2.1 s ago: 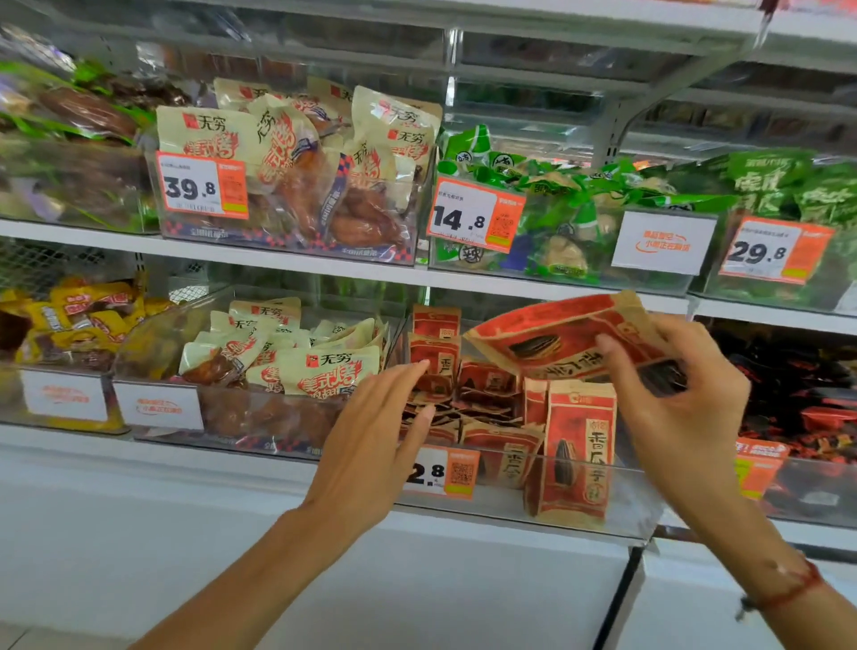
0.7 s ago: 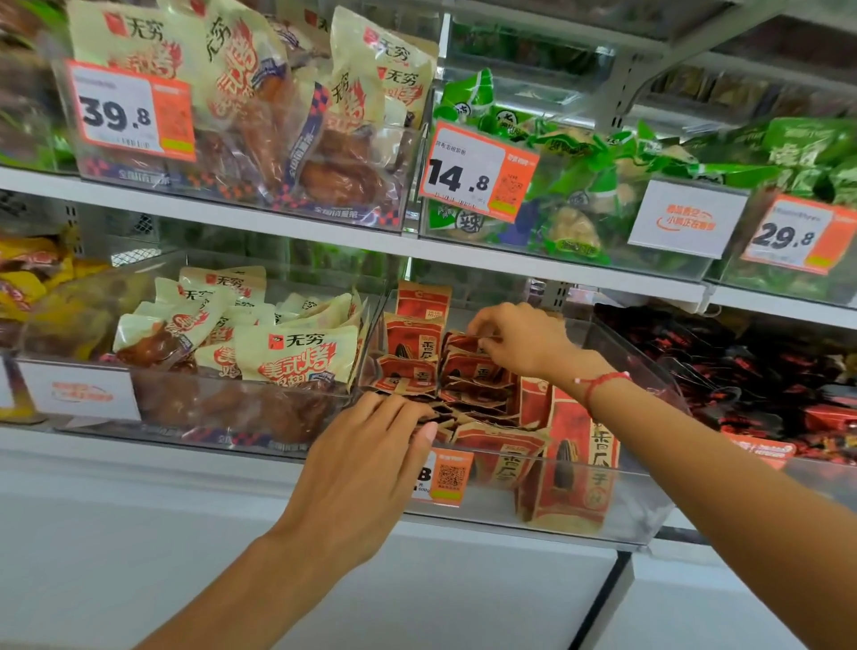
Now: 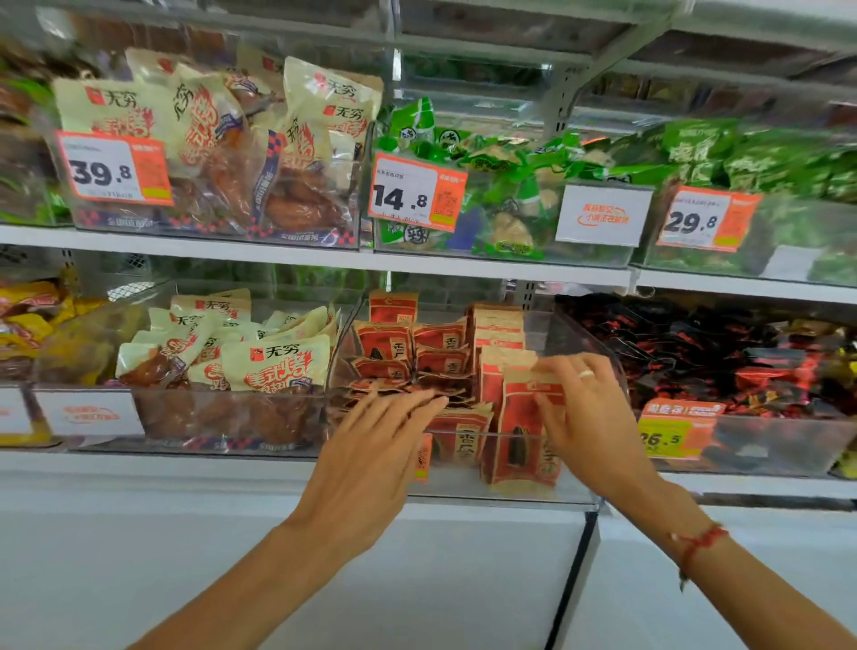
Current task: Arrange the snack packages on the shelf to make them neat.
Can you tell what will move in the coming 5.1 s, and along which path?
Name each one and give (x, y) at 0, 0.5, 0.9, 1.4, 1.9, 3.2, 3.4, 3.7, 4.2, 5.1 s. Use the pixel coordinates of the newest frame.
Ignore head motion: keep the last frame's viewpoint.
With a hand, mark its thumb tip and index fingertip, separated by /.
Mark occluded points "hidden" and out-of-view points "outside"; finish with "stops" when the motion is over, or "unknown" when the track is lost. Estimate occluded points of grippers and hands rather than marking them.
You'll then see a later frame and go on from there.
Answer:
red and tan sunflower seed packet: (528, 429) (559, 377) (542, 389) (448, 475) (463, 443) (449, 484) (453, 488) (452, 480) (403, 405) (416, 402)
left hand: (414, 447)/(436, 399) (425, 451)/(441, 403) (436, 393)/(446, 358) (434, 458)/(437, 423) (433, 428)/(434, 408) (461, 485)/(465, 436) (469, 492)/(467, 445) (459, 472)/(462, 430) (439, 410)/(385, 368) (404, 407)/(403, 395)
right hand: (540, 401)/(536, 376) (587, 358)/(582, 333) (579, 322)/(578, 299) (480, 398)/(477, 378) (494, 410)/(483, 402) (458, 413)/(453, 403) (467, 418)/(450, 411) (465, 419)/(452, 397) (414, 468)/(424, 409) (437, 447)/(459, 370)

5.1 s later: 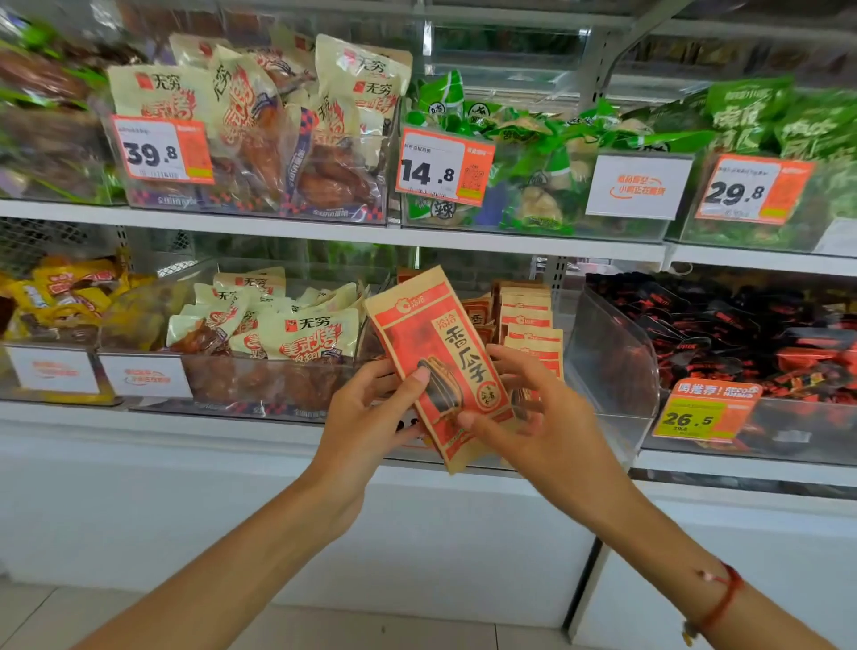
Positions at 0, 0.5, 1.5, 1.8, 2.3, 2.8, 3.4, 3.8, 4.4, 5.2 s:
red and tan sunflower seed packet: (438, 367) (467, 366) (446, 391) (410, 358) (432, 372) (436, 354) (429, 374) (475, 372) (520, 331) (536, 391)
left hand: (427, 373)/(427, 363) (459, 367)/(453, 355) (470, 391)/(463, 368) (408, 350)/(422, 345) (420, 364)/(407, 338) (425, 368)/(410, 345) (418, 357)/(432, 346) (445, 375)/(450, 352) (475, 372)/(471, 339) (457, 396)/(471, 372)
right hand: (458, 410)/(480, 338) (461, 425)/(465, 364) (471, 400)/(461, 376) (433, 417)/(432, 379) (476, 394)/(471, 368) (476, 383)/(488, 340) (456, 385)/(458, 334) (504, 368)/(507, 342) (554, 315)/(551, 289) (526, 345)/(510, 331)

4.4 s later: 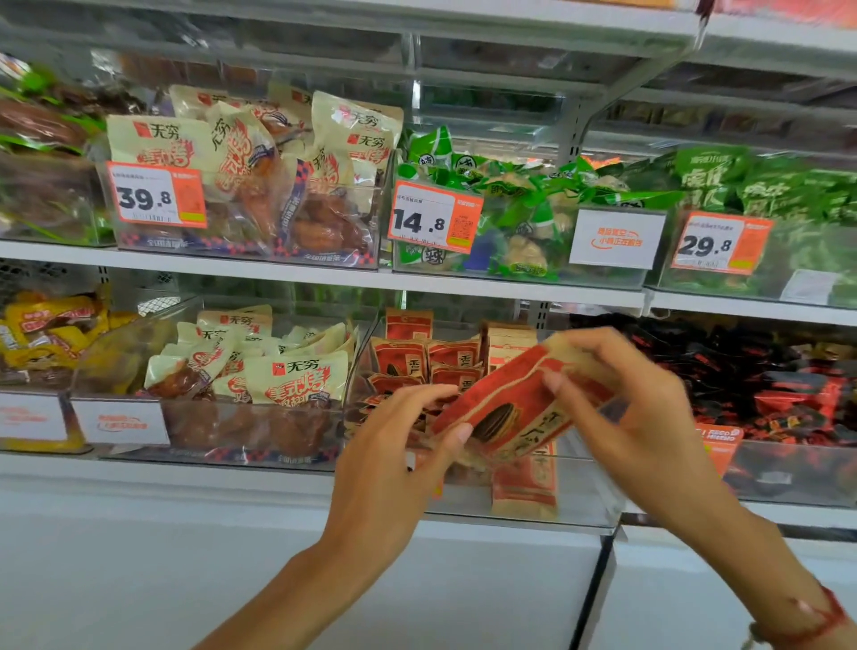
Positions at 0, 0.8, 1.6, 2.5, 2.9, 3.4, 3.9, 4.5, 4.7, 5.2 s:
red and tan sunflower seed packet: (522, 402) (529, 440) (531, 460) stops
red and tan sunflower seed packet: (524, 472) hidden (528, 403) (542, 333) (472, 475) (448, 459) (458, 451) (428, 410) (424, 430) (454, 493)
left hand: (470, 424)/(464, 388) (449, 444)/(463, 418) (451, 453)/(463, 423) (423, 391)/(427, 361) (456, 441)/(468, 425) (420, 429)/(436, 429) (439, 442)/(448, 429) (414, 417)/(402, 382) (450, 430)/(416, 385) (470, 485)/(473, 453)
right hand: (547, 369)/(543, 344) (516, 388)/(500, 374) (542, 384)/(526, 377) (569, 294)/(583, 263) (478, 403)/(490, 366) (490, 406)/(476, 402) (499, 405)/(489, 405) (450, 458)/(459, 409) (426, 498)/(452, 438) (472, 425)/(455, 418)

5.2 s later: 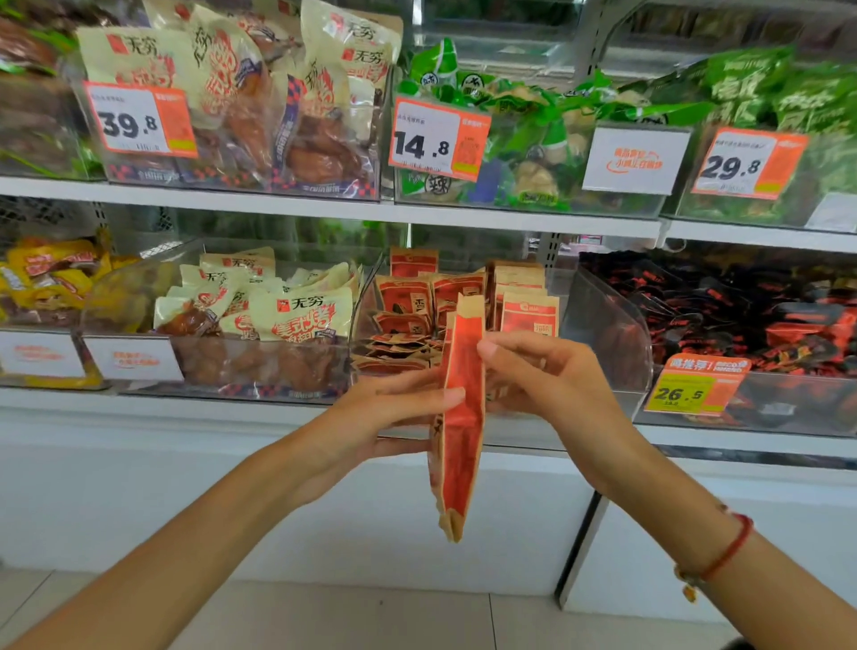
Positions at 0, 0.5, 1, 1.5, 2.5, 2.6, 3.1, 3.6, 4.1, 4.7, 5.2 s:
red and tan sunflower seed packet: (459, 415) (429, 352) (418, 334) (432, 348) (462, 413) (464, 416) (406, 332) (423, 323) (446, 298) (447, 318) (524, 274)
left hand: (475, 404)/(478, 379) (432, 341)/(450, 342) (435, 338)/(421, 305) (436, 355)/(438, 330) (483, 405)/(477, 370) (477, 406)/(476, 373) (405, 312)/(434, 328) (446, 338)/(399, 294) (415, 341)/(384, 310) (433, 331)/(442, 312) (461, 321)/(458, 284)
right hand: (477, 348)/(459, 342) (451, 379)/(443, 353) (425, 385)/(435, 337) (467, 359)/(473, 306) (482, 349)/(463, 332) (484, 352)/(464, 333) (441, 383)/(424, 339) (459, 366)/(458, 337) (483, 338)/(485, 301) (495, 322)/(499, 281) (540, 258)/(541, 235)

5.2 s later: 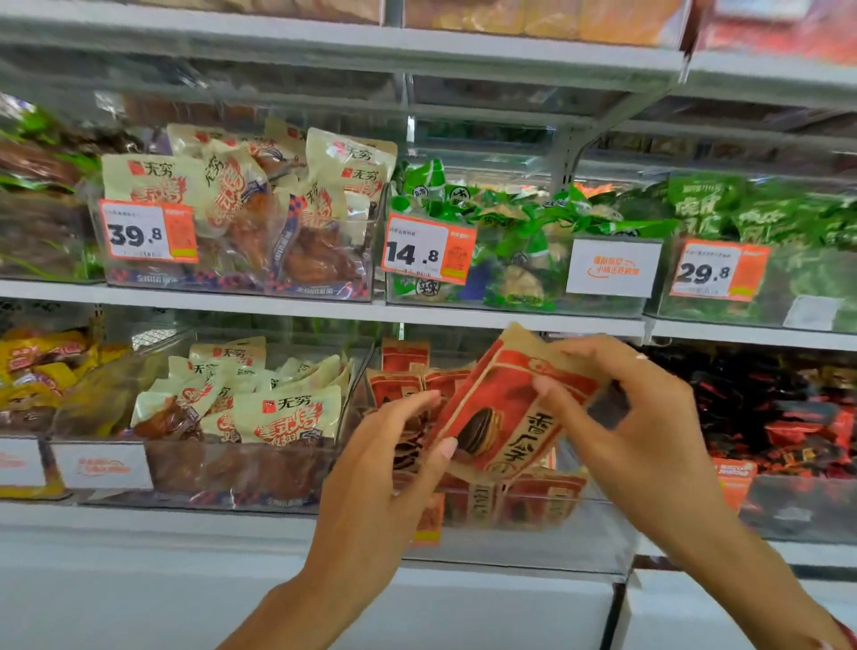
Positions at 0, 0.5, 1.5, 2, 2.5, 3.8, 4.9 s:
red and tan sunflower seed packet: (513, 406) (539, 421) (561, 473) stops
red and tan sunflower seed packet: hidden hidden (524, 428) (525, 341) (460, 523) (430, 503) (416, 498)
left hand: (451, 440)/(448, 397) (435, 478)/(450, 456) (447, 488)/(457, 472) (452, 486)/(452, 435) (441, 505)/(457, 489) (454, 491)/(426, 423) (411, 461)/(434, 450)
right hand: (529, 378)/(529, 359) (548, 385)/(537, 383) (526, 427)/(528, 421) (544, 315)/(556, 275) (477, 438)/(489, 419) (415, 579)/(449, 482) (441, 522)/(432, 480)

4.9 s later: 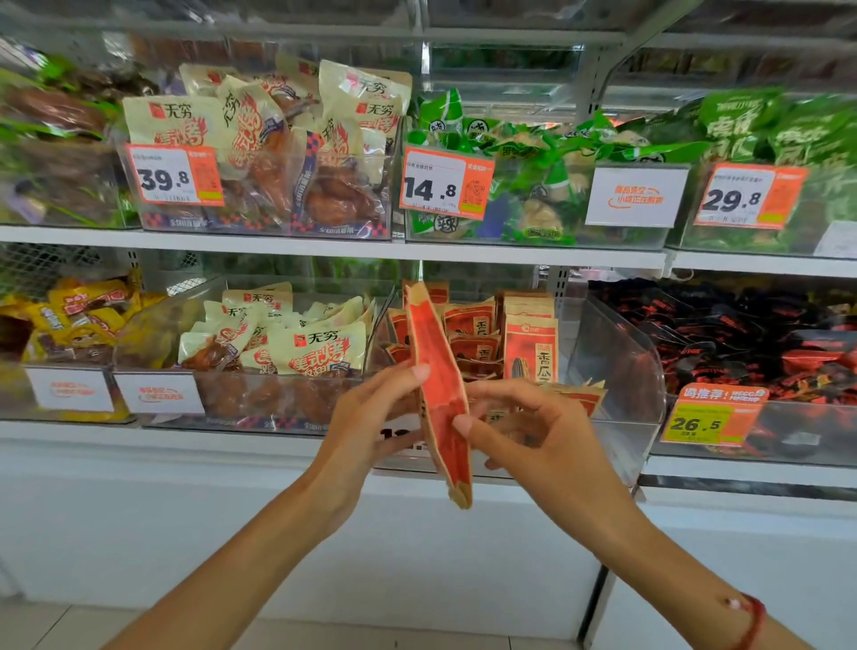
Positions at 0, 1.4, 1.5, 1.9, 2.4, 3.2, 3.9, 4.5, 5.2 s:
red and tan sunflower seed packet: (438, 393) (449, 377) (450, 380) (441, 413) (479, 456) (435, 389) (455, 371) (431, 355) (480, 379)
left hand: (432, 375)/(454, 370) (444, 371)/(450, 361) (446, 364)/(444, 355) (451, 383)/(462, 381) (491, 430)/(494, 408) (437, 370)/(429, 360) (453, 386)/(444, 358) (431, 369)/(438, 352) (459, 391)/(463, 359)
right hand: (460, 422)/(452, 389) (450, 445)/(475, 356) (451, 443)/(474, 354) (456, 411)/(446, 385) (498, 385)/(477, 381) (437, 428)/(441, 381) (492, 382)/(479, 363) (448, 419)/(447, 381) (493, 382)/(508, 347)

